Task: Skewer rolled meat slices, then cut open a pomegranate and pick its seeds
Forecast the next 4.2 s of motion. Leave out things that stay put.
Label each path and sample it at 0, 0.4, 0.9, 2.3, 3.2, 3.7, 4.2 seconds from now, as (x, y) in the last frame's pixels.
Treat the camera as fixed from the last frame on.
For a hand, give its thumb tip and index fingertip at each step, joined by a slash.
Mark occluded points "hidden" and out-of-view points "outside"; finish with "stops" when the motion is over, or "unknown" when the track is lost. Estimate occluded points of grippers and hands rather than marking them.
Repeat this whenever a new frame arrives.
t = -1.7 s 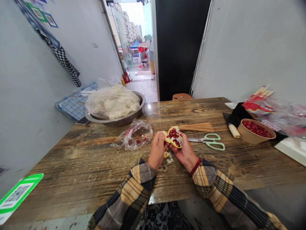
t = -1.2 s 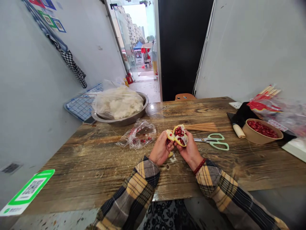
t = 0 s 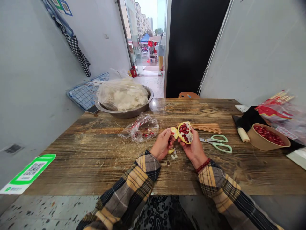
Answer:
cut-open pomegranate: (185, 133) (185, 133) (186, 133) (182, 134) (185, 129) (181, 132) (178, 135)
left hand: (174, 129)/(175, 131) (176, 131)/(172, 133) (174, 135)/(173, 132) (172, 125)/(170, 126) (171, 134)/(169, 137) (171, 129)/(172, 132) (173, 131)/(172, 136)
right hand: (189, 129)/(184, 128) (189, 128)/(184, 128) (190, 128)/(184, 128) (189, 126)/(177, 128) (186, 123)/(180, 125) (185, 124)/(178, 126) (182, 126)/(176, 126)

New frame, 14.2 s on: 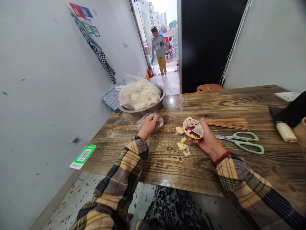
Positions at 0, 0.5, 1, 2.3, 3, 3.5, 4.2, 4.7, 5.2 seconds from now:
cut-open pomegranate: (193, 128) (194, 129) (193, 127) (185, 128) (187, 126) (186, 124) (184, 125) (186, 122) (183, 126)
left hand: (159, 116)/(161, 119) (153, 124)/(156, 114) (169, 125)/(168, 120) (175, 126)/(177, 129) (180, 129)/(180, 129) (176, 127)/(176, 128) (176, 127)/(181, 131) (178, 125)/(181, 128) (176, 124)/(180, 130)
right hand: (199, 120)/(189, 123) (201, 120)/(190, 124) (201, 119)/(189, 122) (191, 123)/(188, 117) (192, 122)/(185, 122) (189, 127)/(188, 121) (184, 130)/(190, 119) (188, 123)/(188, 115) (186, 127)/(186, 118)

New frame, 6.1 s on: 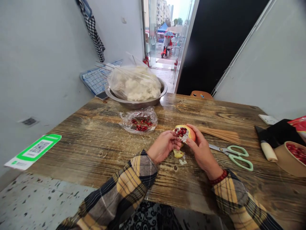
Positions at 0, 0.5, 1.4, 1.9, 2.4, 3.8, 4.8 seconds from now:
cut-open pomegranate: (185, 134) (184, 134) (183, 136) (183, 135) (183, 136) (182, 137) (191, 133)
left hand: (178, 139)/(180, 136) (181, 135)/(180, 136) (180, 135)/(179, 136) (183, 136)/(180, 137) (183, 137)/(179, 137) (181, 134)/(179, 137) (173, 129)/(174, 132)
right hand: (186, 139)/(188, 126) (185, 139)/(187, 126) (183, 141)/(185, 127) (182, 142)/(185, 127) (181, 143)/(184, 127) (180, 145)/(183, 128) (201, 127)/(191, 127)

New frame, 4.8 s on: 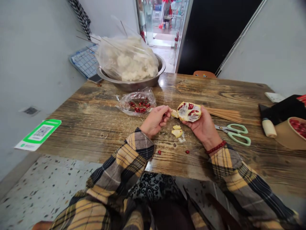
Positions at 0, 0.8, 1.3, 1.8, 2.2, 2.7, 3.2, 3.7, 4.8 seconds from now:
cut-open pomegranate: (189, 112) (191, 113) (190, 114) (192, 112) (195, 110) (195, 111) (193, 112) (192, 111) (179, 115)
left hand: (171, 108)/(172, 112) (164, 155)/(162, 157) (148, 102)/(147, 105) (140, 102)/(140, 107) (178, 139)/(177, 140) (188, 152)/(188, 152) (151, 108)/(153, 104) (181, 104)/(179, 106) (174, 110)/(172, 112)
right hand: (201, 105)/(190, 106) (202, 107)/(194, 108) (201, 107)/(192, 107) (201, 107)/(192, 107) (205, 105)/(197, 105) (206, 104)/(197, 105) (204, 105)/(195, 105) (203, 105)/(192, 104) (182, 122)/(182, 106)

